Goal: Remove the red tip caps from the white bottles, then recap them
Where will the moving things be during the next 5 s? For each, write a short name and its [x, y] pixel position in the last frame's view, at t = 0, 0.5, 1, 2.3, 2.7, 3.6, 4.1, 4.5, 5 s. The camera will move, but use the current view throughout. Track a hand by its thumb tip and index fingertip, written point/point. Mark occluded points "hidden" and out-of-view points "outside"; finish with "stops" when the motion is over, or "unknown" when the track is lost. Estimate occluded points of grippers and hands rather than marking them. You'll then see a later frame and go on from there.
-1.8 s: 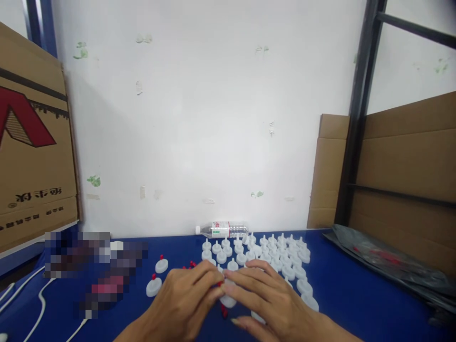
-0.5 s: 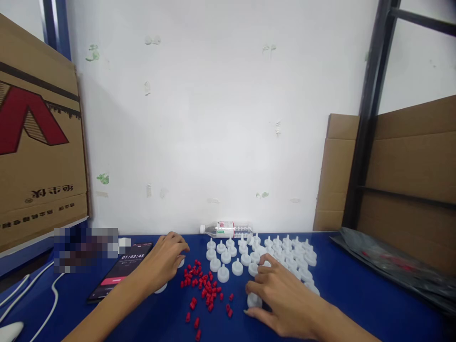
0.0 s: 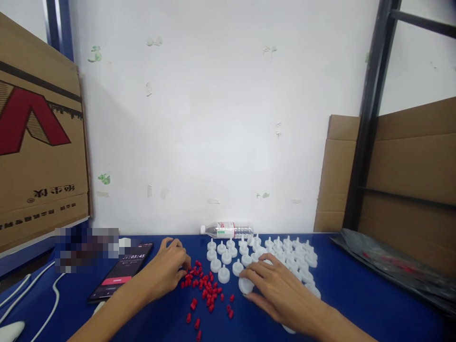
white nozzle lid: [246, 284] [247, 280] [246, 282] [247, 290] [220, 254] [172, 254] hidden hidden hidden
white nozzle lid: hidden hidden hidden hidden hidden hidden hidden [272, 318] [249, 282]
small red tip cap: hidden [195, 256] hidden [233, 287] hidden hidden hidden hidden hidden
left hand: [182, 270]/[188, 274] [193, 254]/[197, 261] [230, 284]/[239, 287] [231, 289]/[241, 303] [209, 258]/[219, 254] [172, 240]/[174, 247] [186, 263]/[192, 267] [187, 261]/[190, 267] [195, 254]/[200, 258]
right hand: [248, 292]/[242, 281] [248, 290]/[238, 272] [247, 292]/[236, 269] [247, 307]/[235, 272] [249, 289]/[237, 262] [249, 280]/[246, 287] [247, 289]/[250, 305] [270, 329]/[264, 305] [251, 296]/[246, 279]

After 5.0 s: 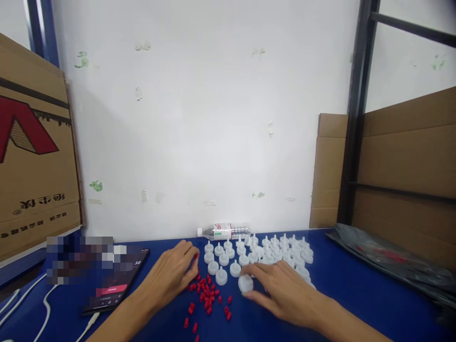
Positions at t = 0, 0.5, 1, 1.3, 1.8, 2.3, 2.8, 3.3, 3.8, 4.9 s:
white nozzle lid: [246, 283] [243, 286] [243, 292] [244, 295] [245, 300] [249, 309] [248, 315] [212, 275] [174, 275] [175, 279]
small red tip cap: [196, 256] [206, 267] [220, 281] [230, 293] [231, 297] [220, 287] [210, 278] [200, 269] [175, 268] hidden
left hand: [192, 258]/[197, 262] [225, 289]/[237, 288] [229, 297]/[239, 290] [230, 293]/[234, 292] [230, 300]/[229, 308] [234, 308]/[231, 324] [239, 311]/[232, 329] [206, 267]/[204, 280] [176, 264]/[175, 271] [175, 267]/[178, 272]
right hand: [249, 297]/[242, 280] [245, 298]/[236, 276] [242, 308]/[233, 278] [245, 311]/[233, 280] [247, 319]/[234, 286] [248, 330]/[236, 293] [248, 340]/[237, 296] [245, 313]/[236, 281] [241, 307]/[230, 270] [243, 307]/[229, 273]

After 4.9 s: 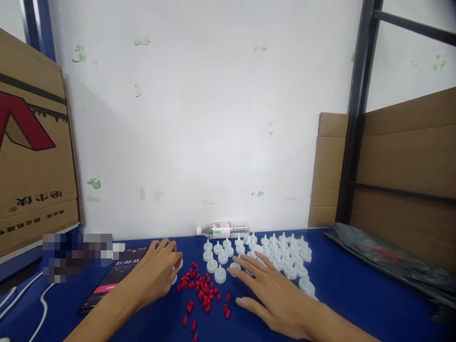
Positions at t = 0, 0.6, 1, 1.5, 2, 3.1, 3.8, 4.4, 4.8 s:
white nozzle lid: [234, 268] [237, 278] [239, 287] [238, 288] [241, 286] [239, 290] [244, 303] [245, 304] [234, 296]
small red tip cap: hidden hidden hidden hidden [225, 290] [228, 292] [231, 302] [232, 305] [219, 304]
left hand: [174, 265]/[177, 271] [178, 287]/[178, 287] [181, 272]/[182, 279] [213, 283]/[212, 291] [224, 291]/[224, 297] [231, 292]/[228, 299] [227, 297]/[228, 308] [229, 301]/[229, 321] [217, 292]/[220, 310]
right hand: [241, 305]/[228, 271] [242, 302]/[231, 284] [243, 299]/[229, 282] [242, 306]/[226, 286] [240, 295]/[230, 292] [240, 302]/[237, 294] [245, 324]/[240, 305] [247, 319]/[238, 309] [255, 308]/[252, 293]

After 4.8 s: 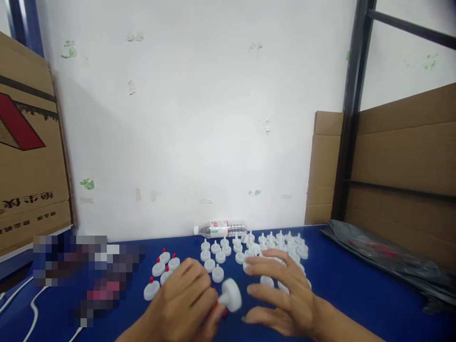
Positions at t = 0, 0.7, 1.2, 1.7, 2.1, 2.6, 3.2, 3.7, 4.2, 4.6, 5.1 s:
white nozzle lid: [230, 295] [187, 255] [185, 261] stops
white nozzle lid: [248, 268] [248, 268] [248, 268] [248, 268] [245, 270] [244, 277] [244, 277] [238, 284] [241, 286] [240, 285] [241, 291]
small red tip cap: [216, 304] hidden hidden hidden hidden hidden hidden [185, 253] stops
left hand: [214, 292]/[217, 310] [178, 252]/[183, 256] [173, 257]/[182, 259] [170, 265]/[192, 258] [175, 264]/[190, 267] [181, 262]/[186, 268] [197, 258]/[203, 263] [213, 279]/[228, 278] [224, 292]/[236, 289] [223, 286]/[234, 283] [221, 292]/[229, 306]
right hand: [252, 307]/[249, 292] [249, 265]/[242, 270] [248, 266]/[243, 269] [246, 270]/[241, 268] [245, 282]/[241, 279] [247, 287]/[238, 284] [249, 284]/[238, 289] [241, 297]/[232, 290] [240, 300]/[233, 286] [242, 298]/[235, 288] [243, 305]/[247, 310]

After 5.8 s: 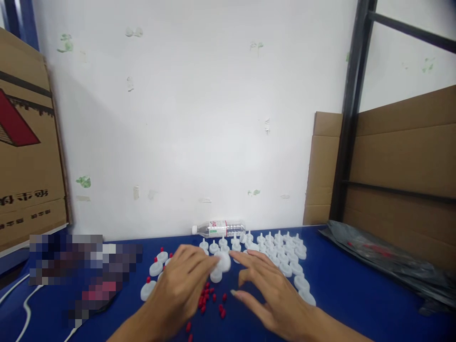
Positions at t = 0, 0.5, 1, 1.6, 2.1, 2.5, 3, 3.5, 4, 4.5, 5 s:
white nozzle lid: [223, 261] [174, 247] [176, 250] [178, 254] stops
white nozzle lid: [216, 276] [216, 276] [216, 276] [220, 276] [223, 278] [230, 277] [234, 280] [235, 285] [238, 286] [238, 291] [226, 270]
small red tip cap: hidden hidden hidden hidden hidden hidden hidden hidden [224, 286] [226, 291] [215, 270]
left hand: [203, 266]/[220, 260] [173, 244]/[176, 251] [181, 248]/[185, 248] [218, 303]/[220, 301] [220, 308]/[220, 311] [208, 279]/[219, 283] [209, 279]/[225, 281] [219, 286]/[231, 283] [223, 285]/[227, 289] [222, 291]/[224, 309] [214, 267]/[221, 270]
right hand: [239, 293]/[240, 290] [232, 309]/[219, 285] [231, 311]/[216, 279] [231, 313]/[216, 281] [231, 307]/[219, 276] [234, 298]/[223, 278] [237, 296]/[229, 293] [238, 299]/[233, 292] [245, 298]/[243, 300] [250, 300]/[243, 313] [238, 289]/[233, 284]

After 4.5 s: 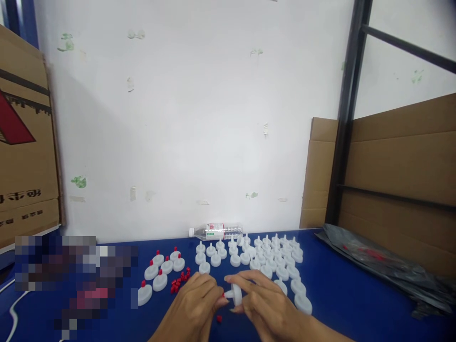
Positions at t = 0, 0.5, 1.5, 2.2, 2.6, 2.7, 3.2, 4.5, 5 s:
white nozzle lid: [235, 294] [224, 274] [172, 271] stops
white nozzle lid: [235, 259] [235, 259] [235, 259] [235, 259] [235, 259] [235, 259] [235, 270] [230, 286] [228, 288]
small red tip cap: [223, 295] [212, 273] [173, 261] [172, 261] [172, 261] [172, 261] hidden [172, 263] [172, 263]
left hand: [219, 295]/[221, 314] [211, 271]/[218, 273] [174, 259]/[169, 272] [171, 259]/[168, 272] [172, 257]/[170, 271] [173, 258]/[171, 271] [172, 272]/[175, 276] [213, 288]/[223, 288] [215, 288]/[221, 290]
right hand: [248, 304]/[240, 317] [236, 293]/[231, 288] [236, 279]/[228, 266] [237, 281]/[230, 265] [236, 283]/[229, 262] [236, 283]/[229, 262] [237, 280]/[229, 272] [234, 297]/[228, 282] [233, 302]/[224, 285]

